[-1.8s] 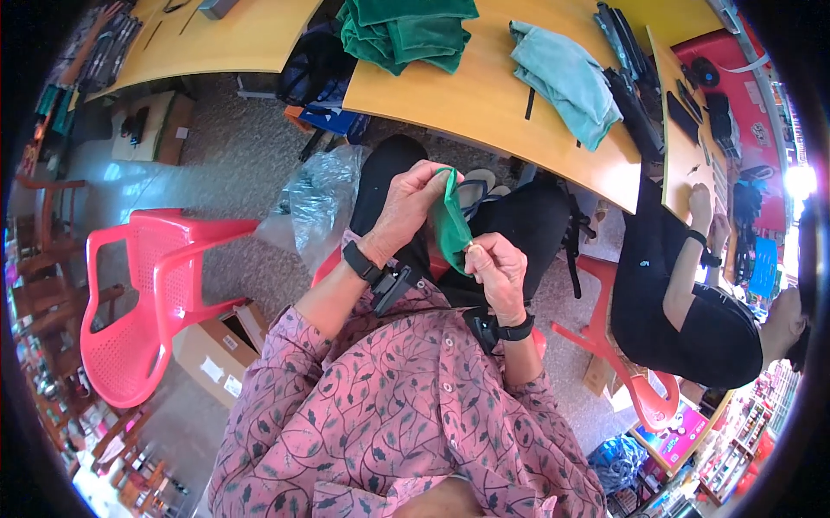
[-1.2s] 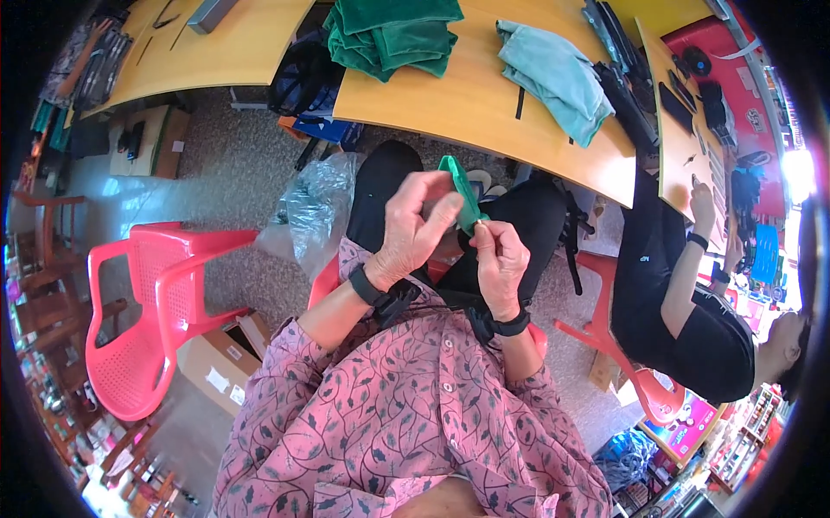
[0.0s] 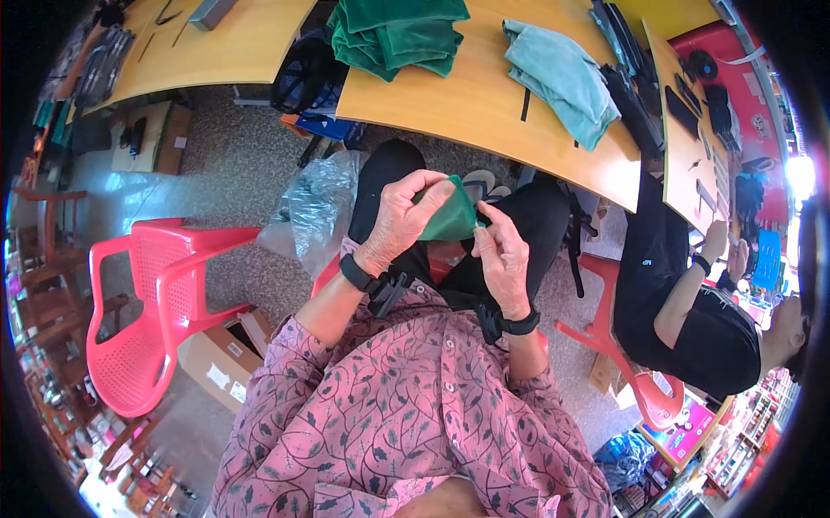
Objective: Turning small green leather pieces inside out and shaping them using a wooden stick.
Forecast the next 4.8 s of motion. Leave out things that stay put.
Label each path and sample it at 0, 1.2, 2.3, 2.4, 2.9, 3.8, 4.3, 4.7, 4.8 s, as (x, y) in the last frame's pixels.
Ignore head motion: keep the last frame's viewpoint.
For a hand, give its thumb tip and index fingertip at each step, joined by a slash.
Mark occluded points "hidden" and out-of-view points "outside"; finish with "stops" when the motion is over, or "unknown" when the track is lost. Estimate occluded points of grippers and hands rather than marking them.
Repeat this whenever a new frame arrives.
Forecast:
dark green fabric pouch: (450, 212) (461, 209) (465, 203) (461, 200) (464, 206) (472, 208) (470, 210) (481, 211) (482, 211)
left hand: (450, 189)/(448, 190) (443, 180)/(452, 175) (445, 182)/(451, 190) (448, 183)/(454, 192) (469, 215)/(471, 220) (447, 186)/(457, 177) (446, 187)/(455, 180) (457, 198)/(467, 182) (457, 198)/(467, 182)
right hand: (479, 230)/(481, 206) (488, 230)/(480, 221) (487, 228)/(486, 211) (486, 228)/(484, 211) (485, 229)/(484, 207) (483, 235)/(481, 225) (484, 235)/(483, 228) stops

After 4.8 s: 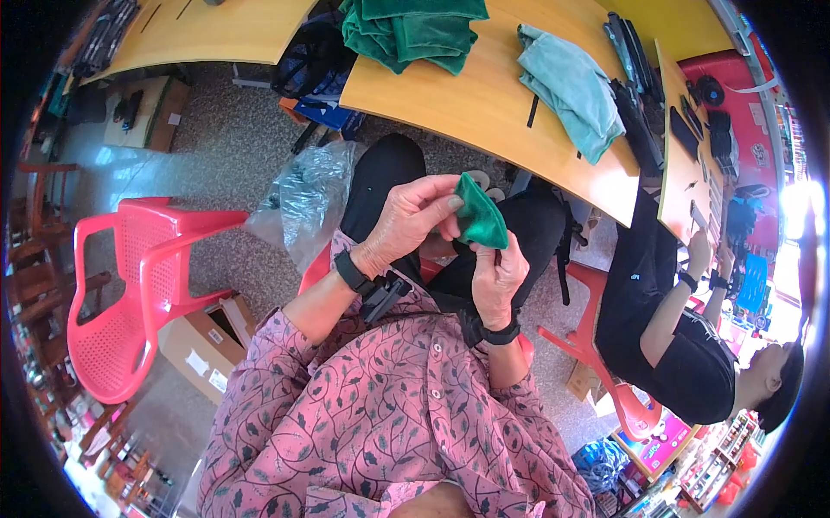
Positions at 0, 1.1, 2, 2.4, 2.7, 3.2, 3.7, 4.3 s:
dark green fabric pouch: (480, 214) (474, 216) (465, 219) (454, 218) (442, 190) (436, 179) (444, 192) (441, 214)
thin wooden stick: hidden hidden (470, 253) (474, 244) (477, 236) (522, 211) (495, 194) (490, 197)
left hand: (457, 199)/(467, 184) (451, 192)/(461, 194) (446, 183)/(463, 181) (438, 175)/(452, 185) (411, 151)/(424, 155) (411, 152)/(421, 155) (426, 166)/(431, 173) (431, 168)/(431, 177)
right hand: (483, 236)/(484, 230) (478, 236)/(478, 234) (476, 240)/(474, 235) (473, 240)/(470, 236) (479, 246)/(479, 239) (506, 224)/(502, 214) (473, 205)/(475, 207) (477, 209)/(475, 220)

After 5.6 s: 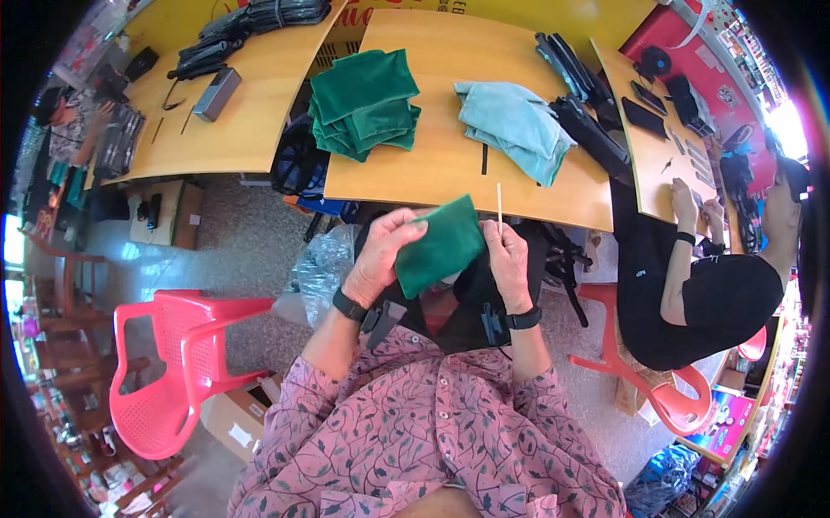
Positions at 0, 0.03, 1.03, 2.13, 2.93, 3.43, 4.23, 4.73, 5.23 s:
dark green fabric pouch: (440, 245) (438, 239) (359, 90) stops
pale green inside-out pouch: (516, 120) (516, 120) (516, 120) (514, 120) (448, 182) (432, 220) (433, 244) stops
thin wooden stick: (499, 212) (499, 212) (536, 190) (563, 142) (458, 240) (464, 300) (493, 231) (483, 244) (481, 236)
left hand: (422, 226)/(417, 234) (419, 218)/(416, 226) (320, 92)/(308, 94) (446, 237)/(444, 240) (417, 192)/(443, 203) (428, 209)/(433, 198) (432, 222)/(434, 211) (453, 247)/(445, 245) (440, 246)/(438, 246)
right hand: (488, 223)/(482, 230) (489, 223)/(482, 228) (514, 198)/(515, 198) (537, 145)/(543, 153) (455, 235)/(450, 226) (453, 277)/(448, 270) (459, 247)/(452, 250) (456, 250)/(455, 250) (452, 252)/(449, 256)

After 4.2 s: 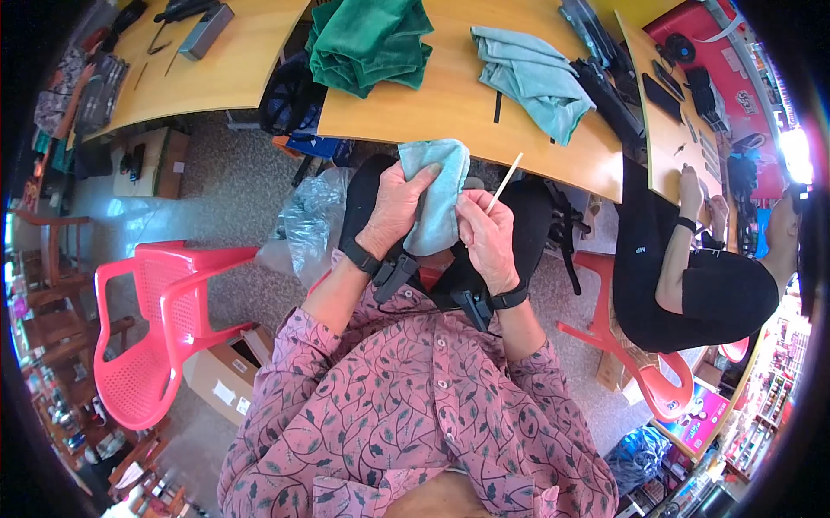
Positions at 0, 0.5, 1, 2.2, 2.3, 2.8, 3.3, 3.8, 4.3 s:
pale green inside-out pouch: (437, 192) (444, 187) (441, 193) (450, 193) (447, 193) (424, 208) (418, 204) (414, 183) (418, 195)
thin wooden stick: (503, 184) (490, 196) (489, 188) (452, 210) (456, 207) (467, 134) (440, 89) (421, 102) (421, 102)
left hand: (436, 168)/(439, 156) (458, 197)/(449, 194) (443, 194)/(441, 194) (420, 195)/(429, 186) (422, 196)/(431, 186) (424, 190)/(424, 183) (416, 183)/(424, 174) (413, 180)/(409, 173) (421, 189)/(414, 182)
right hand: (465, 197)/(457, 200) (460, 200)/(458, 201) (456, 202)/(451, 207) (442, 211)/(443, 212) (442, 210)/(443, 211) (458, 161)/(458, 158) (443, 117)/(451, 96) (417, 189)/(426, 183) (427, 197)/(433, 186)

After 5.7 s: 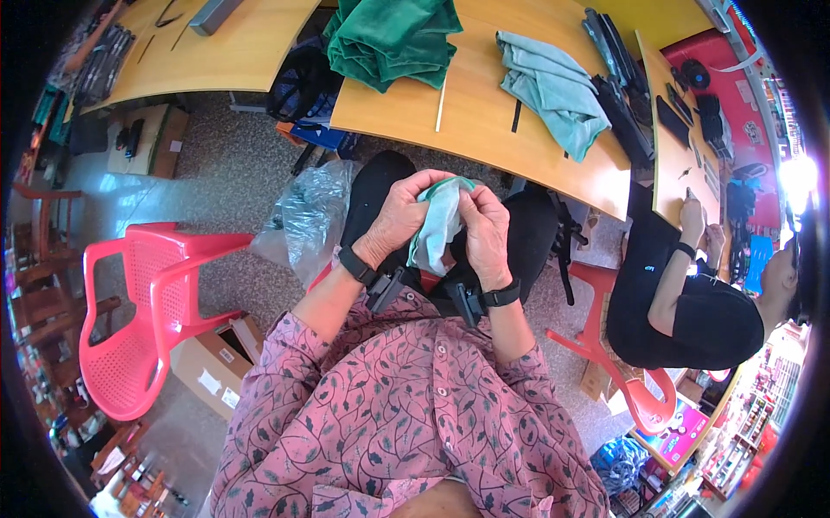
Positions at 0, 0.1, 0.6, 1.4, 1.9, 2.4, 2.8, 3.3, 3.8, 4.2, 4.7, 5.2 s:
pale green inside-out pouch: (438, 220) (437, 220) (435, 215) (433, 222) (440, 211) (455, 216) (464, 229) (474, 233) (465, 235) (457, 197) (434, 192) (434, 191)
left hand: (450, 200)/(456, 181) (447, 197)/(453, 181) (442, 195)/(445, 182) (438, 194)/(444, 184) (439, 200)/(438, 189) (450, 208)/(458, 206) (455, 226)/(449, 232) (457, 214)/(439, 242) (465, 225)/(451, 250) (443, 185)/(437, 222) (461, 201)/(459, 219) (462, 204)/(459, 217)
right hand: (463, 191)/(454, 190) (459, 193)/(452, 190) (460, 191)/(452, 193) (456, 195)/(452, 202) (459, 191)/(461, 197) (473, 187)/(476, 193) (464, 188)/(470, 191) (459, 184)/(463, 192) (466, 178)/(474, 184) (494, 194)/(499, 178) (464, 207)/(474, 202) (464, 211)/(477, 207)

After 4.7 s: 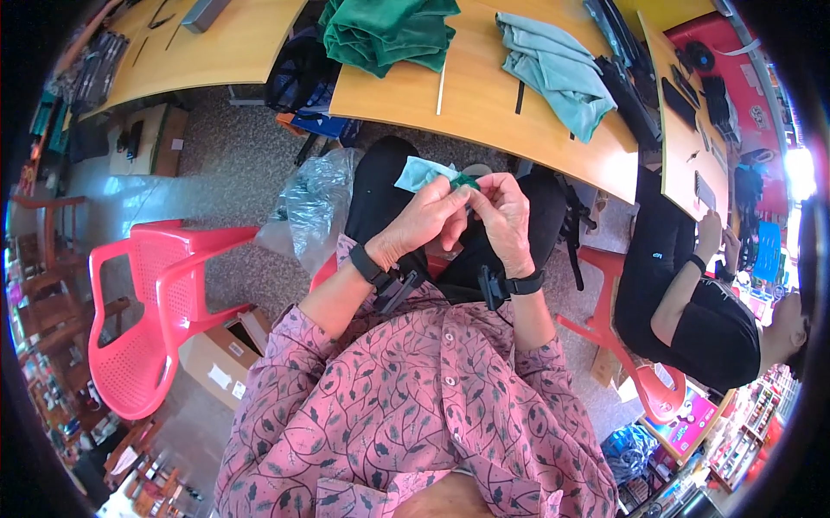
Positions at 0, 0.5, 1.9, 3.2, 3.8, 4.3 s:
pale green inside-out pouch: (438, 177) (438, 176) (464, 180) (457, 172) (425, 180) (454, 191)
left hand: (466, 186)/(464, 204) (467, 188)/(464, 202) (462, 195)/(455, 187) (444, 175)/(448, 166) (414, 163)/(404, 149) (454, 185)/(452, 164)
right hand: (469, 192)/(480, 186) (470, 195)/(483, 192) (480, 197)/(487, 195) (452, 197)/(453, 204) (443, 214)/(446, 223) (479, 183)/(482, 171)

